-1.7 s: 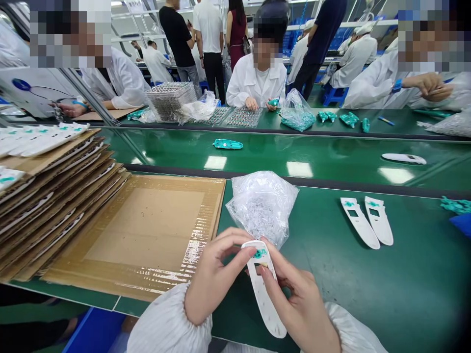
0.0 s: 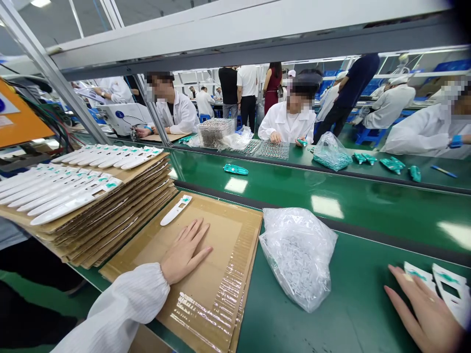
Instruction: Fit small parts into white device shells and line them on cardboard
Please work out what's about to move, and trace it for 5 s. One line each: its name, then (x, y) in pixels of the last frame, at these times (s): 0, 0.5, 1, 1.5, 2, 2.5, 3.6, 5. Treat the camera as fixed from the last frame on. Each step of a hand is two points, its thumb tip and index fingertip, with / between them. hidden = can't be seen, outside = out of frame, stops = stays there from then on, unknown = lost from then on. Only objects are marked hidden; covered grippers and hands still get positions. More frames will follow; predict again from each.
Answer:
white device shell with green button: (422, 287) (372, 298) (357, 310) (334, 335) (325, 322) (321, 328) (194, 215) (211, 213)
white device shell with green button: hidden hidden hidden hidden hidden hidden (380, 305) outside
left hand: (209, 247)/(209, 225) (299, 255)/(296, 255) (294, 254)/(302, 258) (298, 287)/(306, 256) (293, 285)/(308, 288) (286, 286)/(296, 283) (197, 220)/(194, 204) (302, 248)/(305, 249)
right hand: (387, 295)/(384, 269) (365, 302)/(366, 269) (351, 312)/(344, 278) (308, 315)/(296, 287) (296, 315)/(291, 272) (289, 325)/(291, 271) (375, 318)/(374, 281) (336, 323)/(319, 300)

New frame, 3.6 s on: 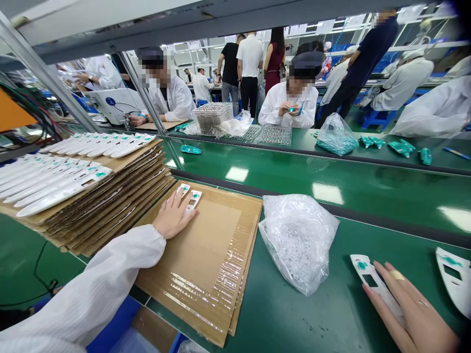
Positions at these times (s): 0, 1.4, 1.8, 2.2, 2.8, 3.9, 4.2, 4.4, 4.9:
white device shell with green button: (377, 286) outside outside (350, 339) (320, 333) (316, 315) (316, 323) (316, 329) hidden
left hand: (195, 209)/(191, 192) (301, 235)/(304, 236) (336, 274)/(331, 253) (298, 276)/(318, 277) (288, 282)/(309, 278) (290, 268)/(296, 271) (289, 272)/(296, 275) (289, 278)/(298, 279) unknown
right hand: (371, 298)/(373, 264) (334, 306)/(317, 283) (326, 303)/(311, 277) (309, 290)/(301, 260) (298, 292)/(289, 258) (295, 284)/(289, 253) (294, 289)/(286, 257) (297, 294)/(289, 259) (363, 283)/(361, 251)

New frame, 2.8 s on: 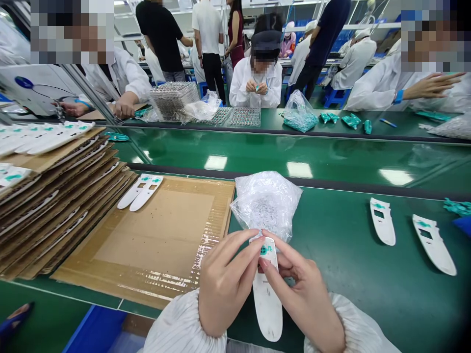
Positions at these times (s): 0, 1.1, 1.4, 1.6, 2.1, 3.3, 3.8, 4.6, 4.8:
white device shell with green button: (266, 287) (266, 274) (266, 281) (267, 286) hidden (152, 188) (157, 192) stops
white device shell with green button: hidden hidden (345, 222) (345, 222) (345, 222) hidden (267, 298) (265, 274) (257, 275)
left hand: (253, 252)/(269, 244) (255, 240)/(260, 241) (255, 243)/(261, 244) (255, 249)/(262, 248) unknown
right hand: (263, 259)/(256, 231) (262, 253)/(257, 227) (260, 257)/(254, 232) (263, 260)/(256, 232) (315, 238)/(314, 212) unknown

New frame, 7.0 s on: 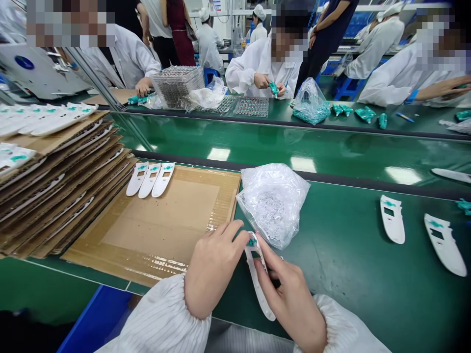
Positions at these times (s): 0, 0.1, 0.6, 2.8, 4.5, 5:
white device shell with green button: (136, 179) (136, 179) (136, 179) (136, 179) (152, 172) (144, 179)
white device shell with green button: (261, 277) (260, 277) (262, 285) (185, 182) stops
left hand: (238, 239)/(244, 245) (243, 238)/(245, 240) (251, 244)/(259, 248) (117, 226)/(105, 217) (167, 183)/(165, 172) (143, 188)/(146, 172)

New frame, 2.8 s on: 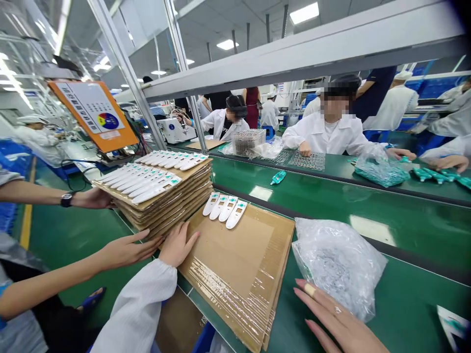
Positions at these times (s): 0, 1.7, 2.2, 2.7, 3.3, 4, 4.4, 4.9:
white device shell with green button: (210, 204) (223, 197) stops
white device shell with green button: (456, 329) hidden hidden outside outside outside (365, 351) outside
left hand: (196, 232)/(189, 222) (233, 209)/(232, 200) (224, 209)/(226, 198) (231, 257)/(232, 254) (345, 267)/(348, 271) (366, 287)/(371, 283) (342, 288)/(357, 293) (336, 293)/(349, 291)

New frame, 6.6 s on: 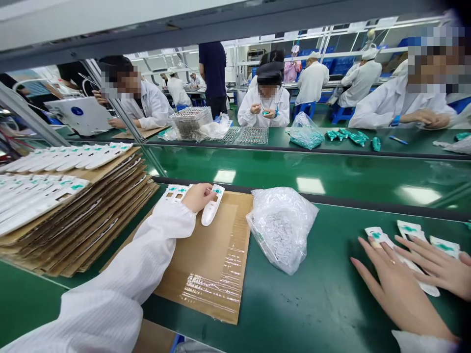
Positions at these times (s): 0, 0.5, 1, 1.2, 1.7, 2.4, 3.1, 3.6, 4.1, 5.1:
white device shell with green button: (390, 251) (364, 252) (350, 270) (335, 295) (312, 304) (286, 287) (276, 295) (272, 298) (272, 304) (225, 206)
left hand: (221, 193)/(214, 197) (201, 200)/(198, 191) (278, 235)/(276, 237) (285, 234)/(285, 238) (292, 251)/(289, 248) (265, 267)/(267, 270) (262, 265)/(267, 264) (264, 263)/(275, 260) (265, 266)/(272, 262) (233, 179)/(231, 176)
right hand: (352, 261)/(353, 240) (351, 269)/(346, 241) (336, 267)/(333, 244) (323, 286)/(310, 277) (298, 261)/(286, 247) (270, 253)/(266, 244) (266, 259)/(259, 245) (265, 269)/(260, 243) (265, 272)/(261, 246) (366, 250)/(365, 236)

